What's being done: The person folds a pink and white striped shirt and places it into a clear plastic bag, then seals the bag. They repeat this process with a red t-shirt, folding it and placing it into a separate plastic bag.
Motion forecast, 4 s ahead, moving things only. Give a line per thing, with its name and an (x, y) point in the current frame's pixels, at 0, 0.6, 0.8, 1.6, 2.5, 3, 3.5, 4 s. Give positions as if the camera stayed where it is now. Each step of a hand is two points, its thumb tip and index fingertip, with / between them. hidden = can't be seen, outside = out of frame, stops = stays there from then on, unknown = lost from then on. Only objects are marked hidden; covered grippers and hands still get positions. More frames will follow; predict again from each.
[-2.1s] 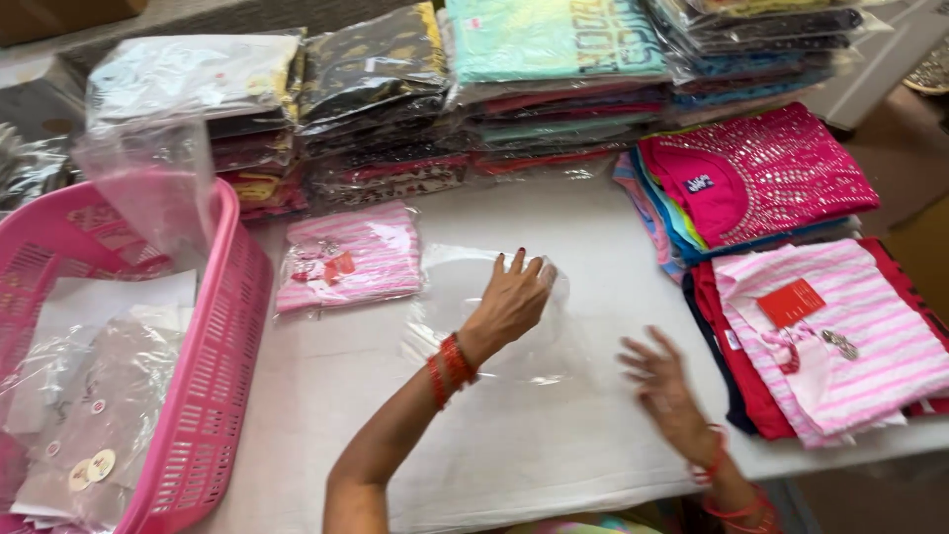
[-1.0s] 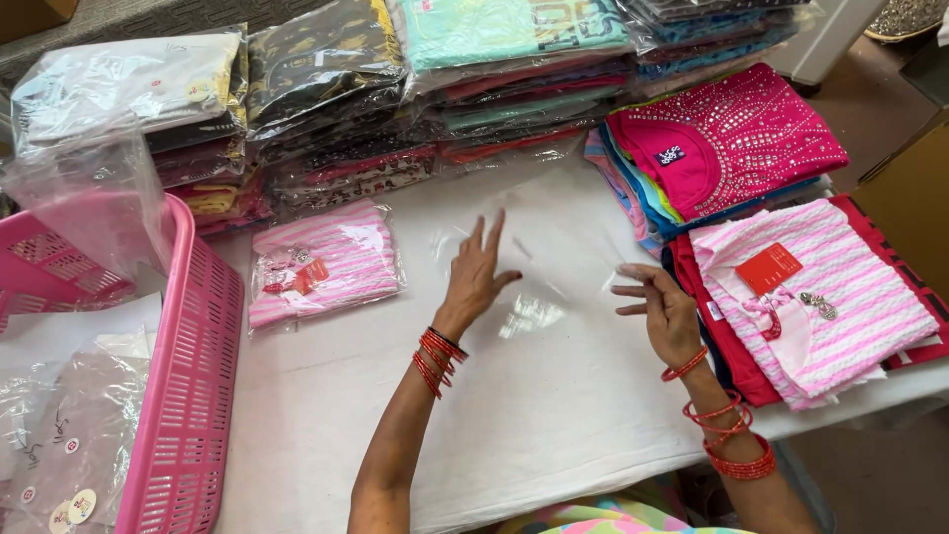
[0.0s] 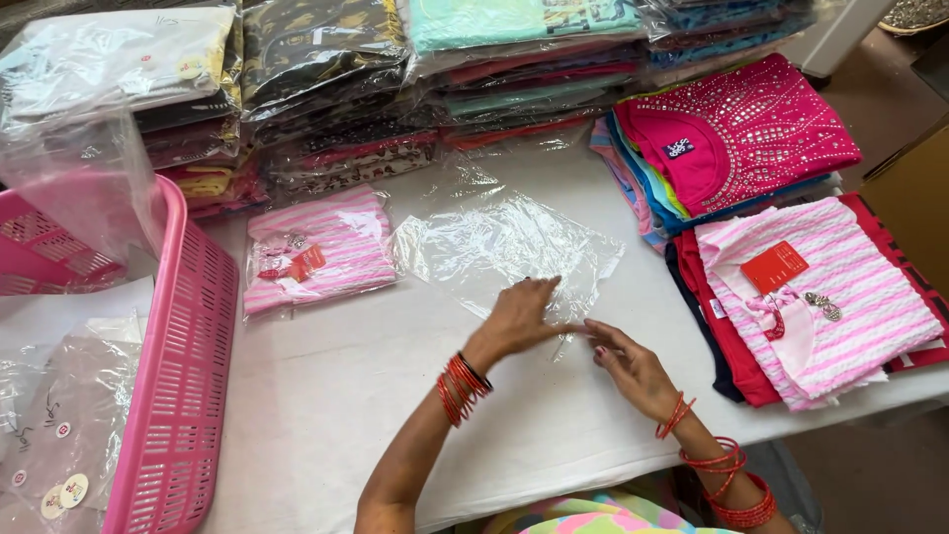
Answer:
clear plastic bag: (507, 260) (511, 248) (512, 247) (519, 243) stops
pink and white striped shirt: (813, 297) (813, 297) (813, 297) (830, 298) (770, 282) (567, 306) (559, 305) (558, 304)
left hand: (581, 333)/(560, 276) (543, 302)/(545, 291) (530, 306)/(533, 290) (792, 369)/(817, 334) (717, 273)/(728, 247) (497, 292)/(517, 288) (511, 336)/(459, 296) (502, 335)/(494, 294)
right hand: (598, 352)/(587, 321) (619, 341)/(612, 314) (716, 335)/(729, 308) (902, 317)/(929, 321) (883, 261)/(862, 234) (688, 271)/(645, 272) (643, 281)/(630, 282) (626, 314)/(621, 300)

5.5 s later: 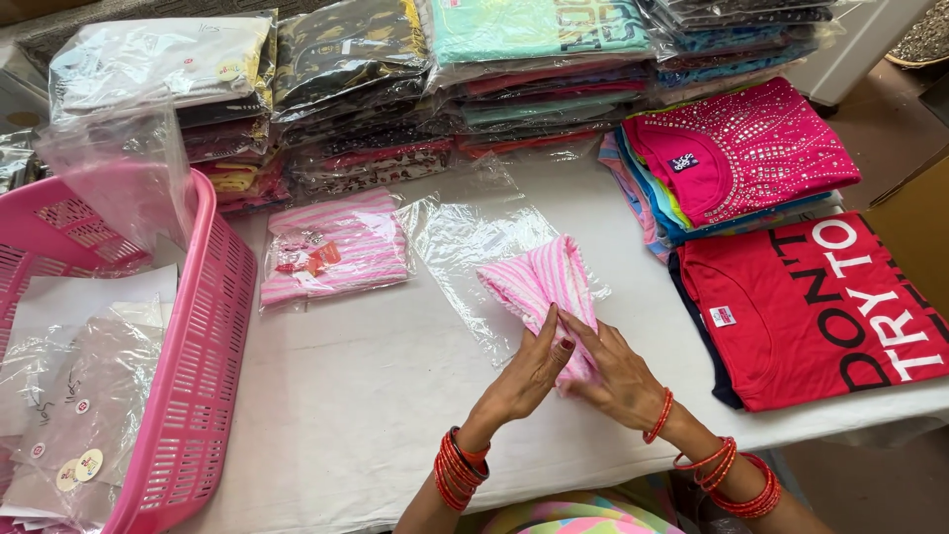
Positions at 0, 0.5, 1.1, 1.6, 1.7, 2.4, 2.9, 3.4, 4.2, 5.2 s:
clear plastic bag: (486, 252) (493, 257) (504, 254) (502, 238) (495, 242) (529, 237) (527, 239) (509, 242) (517, 228) (489, 233)
pink and white striped shirt: (549, 304) (617, 292) (675, 302) (665, 318) (671, 317) (612, 354) (643, 321) (630, 323) (641, 326) (675, 344)
left hand: (567, 344)/(548, 303) (526, 331)/(513, 303) (532, 327)/(529, 323) (535, 286)/(514, 271) (523, 292)/(516, 268) (527, 302)/(542, 266) (539, 293)/(560, 274) (578, 281)/(581, 267) (578, 276)/(585, 247) (530, 285)/(543, 271)
right hand: (560, 385)/(565, 307) (637, 327)/(637, 284) (705, 347)/(710, 297) (711, 372)/(711, 324) (717, 371)/(717, 326) (666, 383)/(645, 341) (690, 346)/(683, 307) (667, 358)/(663, 314) (674, 354)/(671, 313) (735, 360)/(723, 315)

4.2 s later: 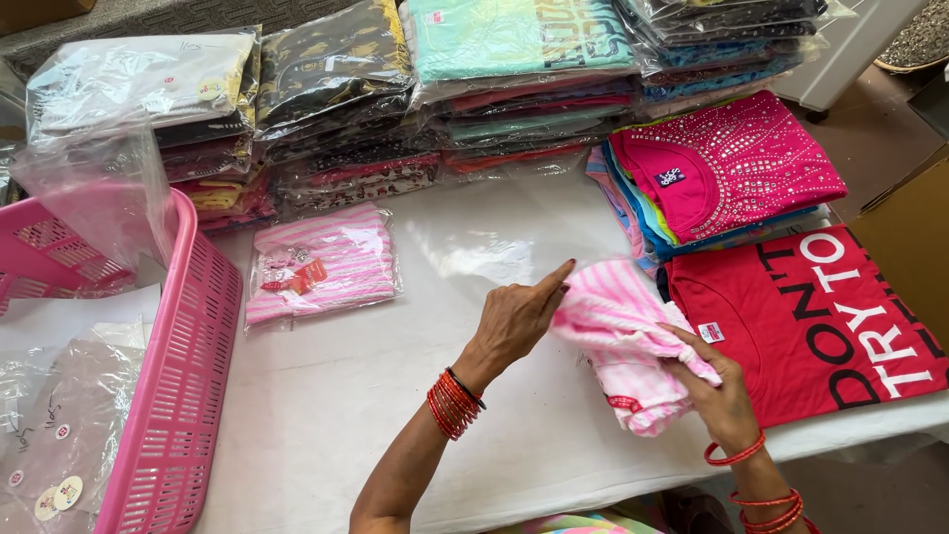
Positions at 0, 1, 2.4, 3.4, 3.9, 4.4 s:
clear plastic bag: (504, 245) (477, 249) (521, 248) (528, 245) (517, 254) (503, 268)
pink and white striped shirt: (630, 341) (665, 360) (621, 360) (636, 328) (611, 320) (594, 309)
left hand: (567, 293)/(573, 263) (519, 300)/(532, 286) (587, 302)/(602, 268) (573, 318)/(593, 276) (548, 339)/(551, 283) (551, 330)/(548, 274)
right hand: (664, 370)/(660, 329) (724, 376)/(713, 330) (656, 388)/(644, 355) (671, 349)/(642, 330) (643, 337)/(612, 317) (625, 329)/(601, 310)

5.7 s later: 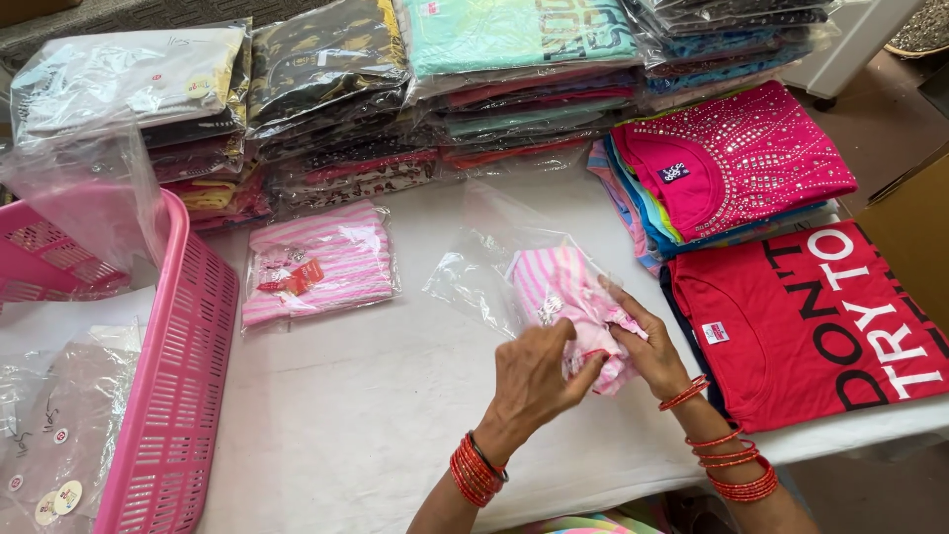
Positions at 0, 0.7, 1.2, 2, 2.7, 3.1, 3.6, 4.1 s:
clear plastic bag: (522, 274) (532, 285) (524, 281) (505, 282) (506, 288) (509, 290) (508, 288) (512, 281)
pink and white striped shirt: (575, 311) (566, 302) (565, 310) (500, 294) (513, 298) (518, 300) (517, 295) (517, 283)
left hand: (603, 357)/(572, 330) (559, 374)/(545, 373) (556, 315)/(559, 287) (525, 330)/(524, 322) (538, 344)/(550, 328) (545, 332)/(542, 328) (539, 336)/(543, 317) (553, 339)/(558, 306)
right hand: (613, 330)/(605, 283) (595, 342)/(556, 314) (604, 377)/(587, 310) (555, 342)/(550, 302) (597, 324)/(581, 297) (569, 347)/(553, 319) (530, 336)/(512, 310) (514, 300)/(517, 253)

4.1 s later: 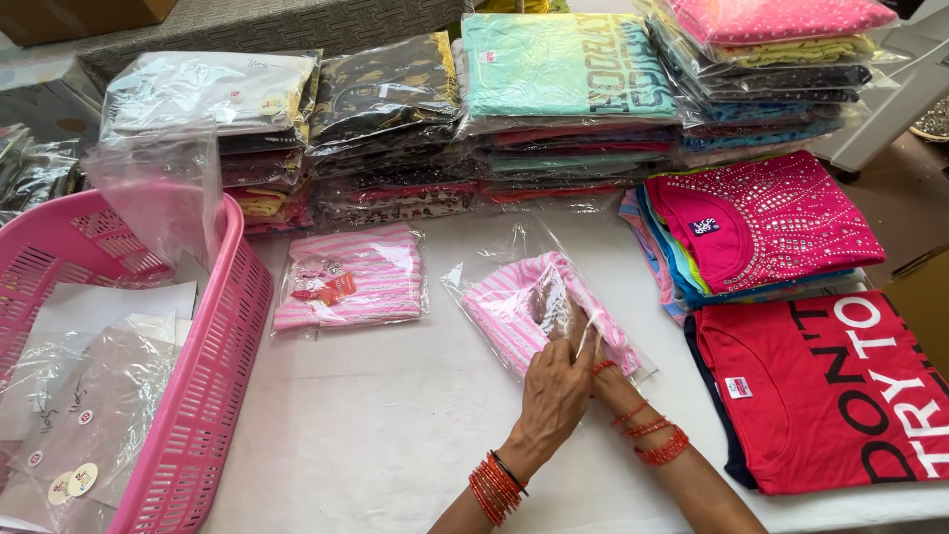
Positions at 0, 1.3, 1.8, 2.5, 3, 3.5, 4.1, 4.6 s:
pink and white striped shirt: (544, 314) (553, 312) (544, 311) (539, 300) (542, 295) (526, 296) stops
left hand: (579, 372)/(587, 340) (503, 286)/(493, 268) (488, 285)/(469, 256) (545, 383)/(547, 315) (557, 363)/(555, 351) (540, 380)/(538, 378) (519, 287)/(518, 277) (532, 303)/(500, 264)
right hand: (539, 331)/(547, 285) (528, 316)/(521, 289) (542, 328)/(533, 289) (562, 311)/(538, 275) (535, 315)/(523, 279) (489, 326)/(486, 288) (537, 309)/(535, 280) (567, 338)/(565, 306)

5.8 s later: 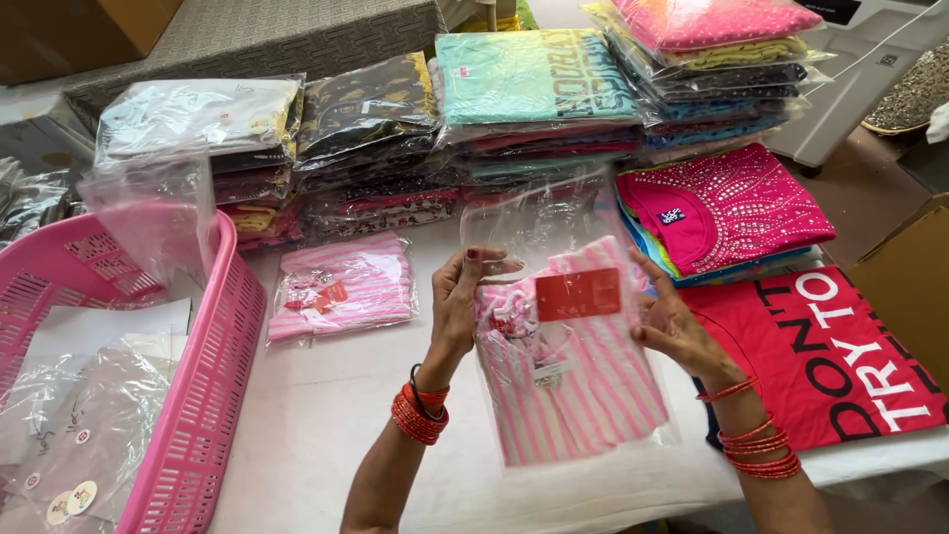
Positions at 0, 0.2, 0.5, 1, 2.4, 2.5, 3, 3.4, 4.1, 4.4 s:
clear plastic bag: (564, 334) (554, 359) (544, 369) (549, 357) (563, 361) (563, 359) (568, 359) (561, 357) (549, 361) (549, 356)
pink and white striped shirt: (568, 356) (555, 371) (546, 379) (559, 362) (564, 365) (565, 363) (570, 365) (567, 363) stops
left hand: (476, 256)/(503, 258) (469, 298)/(470, 286) (459, 288)/(438, 270) (444, 287)/(449, 304) (522, 315)/(525, 306) (525, 313)/(527, 307) (532, 313)/(546, 293) (515, 323)/(521, 317) (502, 361)/(494, 327) (489, 373)/(491, 349)
right hand: (631, 332)/(638, 257) (606, 325)/(610, 279) (604, 385)/(619, 319) (646, 339)/(637, 311) (599, 370)/(590, 341) (601, 368)/(591, 341) (605, 364)/(594, 341) (619, 360)/(616, 335) (578, 326)/(597, 310) (577, 313)/(597, 309)

